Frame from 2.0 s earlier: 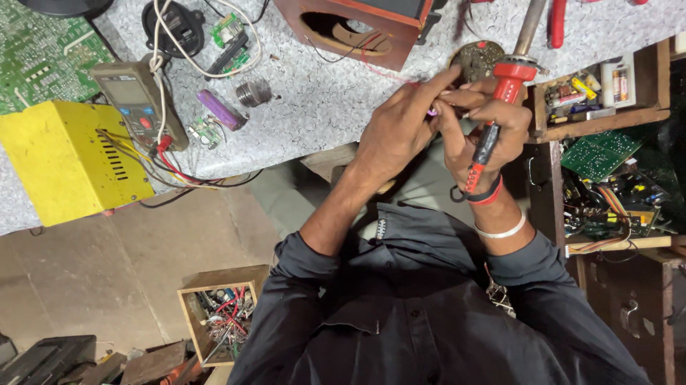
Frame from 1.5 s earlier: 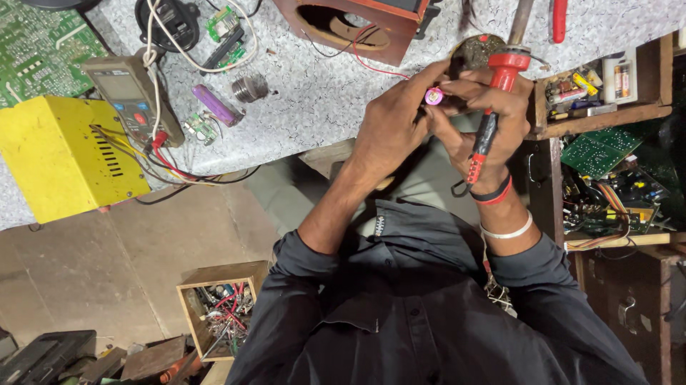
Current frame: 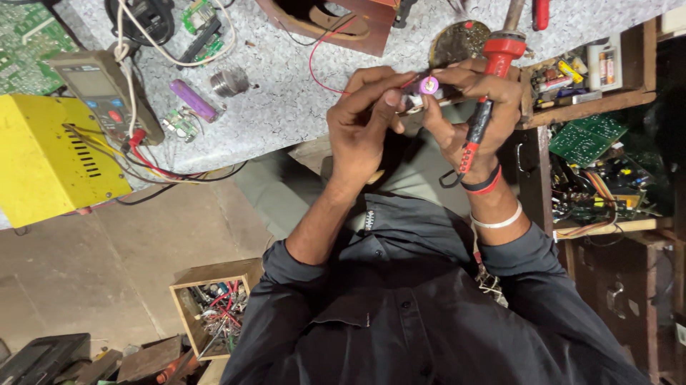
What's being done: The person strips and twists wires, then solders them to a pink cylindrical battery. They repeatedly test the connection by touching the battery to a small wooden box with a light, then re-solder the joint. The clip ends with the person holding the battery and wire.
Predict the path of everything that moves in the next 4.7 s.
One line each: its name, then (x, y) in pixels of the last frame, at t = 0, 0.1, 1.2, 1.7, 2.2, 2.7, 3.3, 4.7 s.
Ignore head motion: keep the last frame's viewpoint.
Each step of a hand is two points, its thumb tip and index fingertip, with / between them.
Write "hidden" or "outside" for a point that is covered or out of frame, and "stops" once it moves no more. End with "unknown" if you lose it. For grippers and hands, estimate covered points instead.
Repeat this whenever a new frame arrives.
red-handled soldering iron: (503, 53) (503, 53) (508, 56) (579, 88) (608, 158) (560, 166) (550, 163) (542, 162)
pink cylindrical battery: (428, 87) (427, 87) (434, 87) (431, 85) (425, 96) (434, 100) stops
thin red wire: (315, 77) (310, 80) (328, 74) (326, 79) (317, 84) (331, 92) stops
left hand: (399, 97)/(407, 83) (397, 98)/(403, 83) (423, 99)/(415, 94) (423, 96)/(413, 95) (415, 102)/(406, 103) (421, 109)/(411, 110) (426, 110)/(413, 111) (430, 113)/(416, 111)
right hand: (425, 91)/(474, 88) (425, 90)/(474, 88) (427, 94)/(476, 93) (580, 138)/(575, 120) (655, 172)/(627, 154) (578, 192)/(595, 181) (571, 194)/(580, 178) (562, 197)/(574, 181)

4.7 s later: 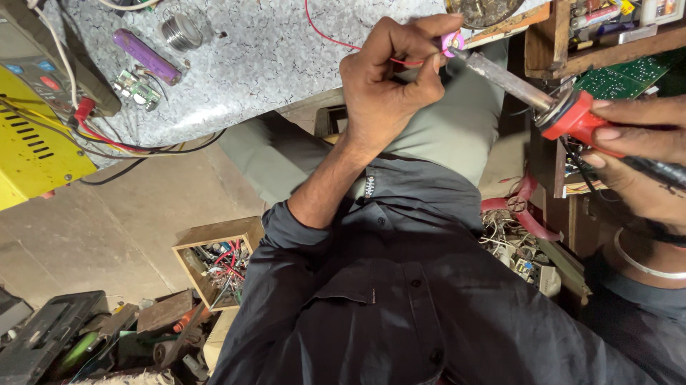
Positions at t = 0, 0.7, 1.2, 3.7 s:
pink cylindrical battery: (451, 43) (448, 46) (448, 50) (426, 28)
thin red wire: (324, 37) (360, 8) (352, 7) outside
left hand: (441, 59)/(425, 57) (445, 57)/(466, 36) (449, 55)/(465, 32) (418, 23)/(438, 6)

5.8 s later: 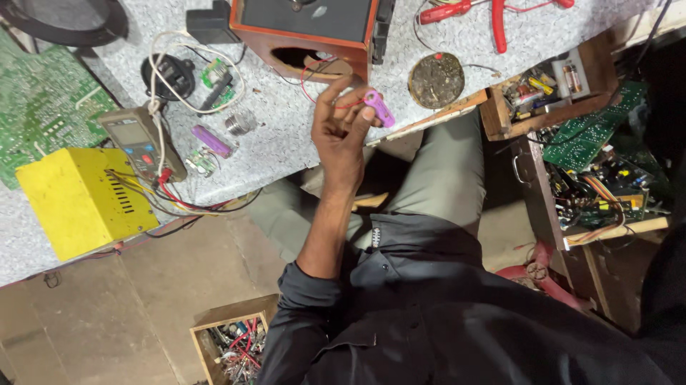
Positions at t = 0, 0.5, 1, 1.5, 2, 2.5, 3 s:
pink cylindrical battery: (379, 108) (381, 109) (381, 107) (381, 127) (357, 144) (335, 143) (330, 130)
thin red wire: (305, 93) (310, 93) (349, 100) (322, 97) (346, 106) (333, 107) (345, 103)
left hand: (369, 111)/(348, 80) (371, 109)/(350, 77) (366, 107)/(350, 69) (359, 135)/(342, 92) (350, 150)/(317, 117) (328, 147)/(282, 118) (301, 74)/(296, 92)

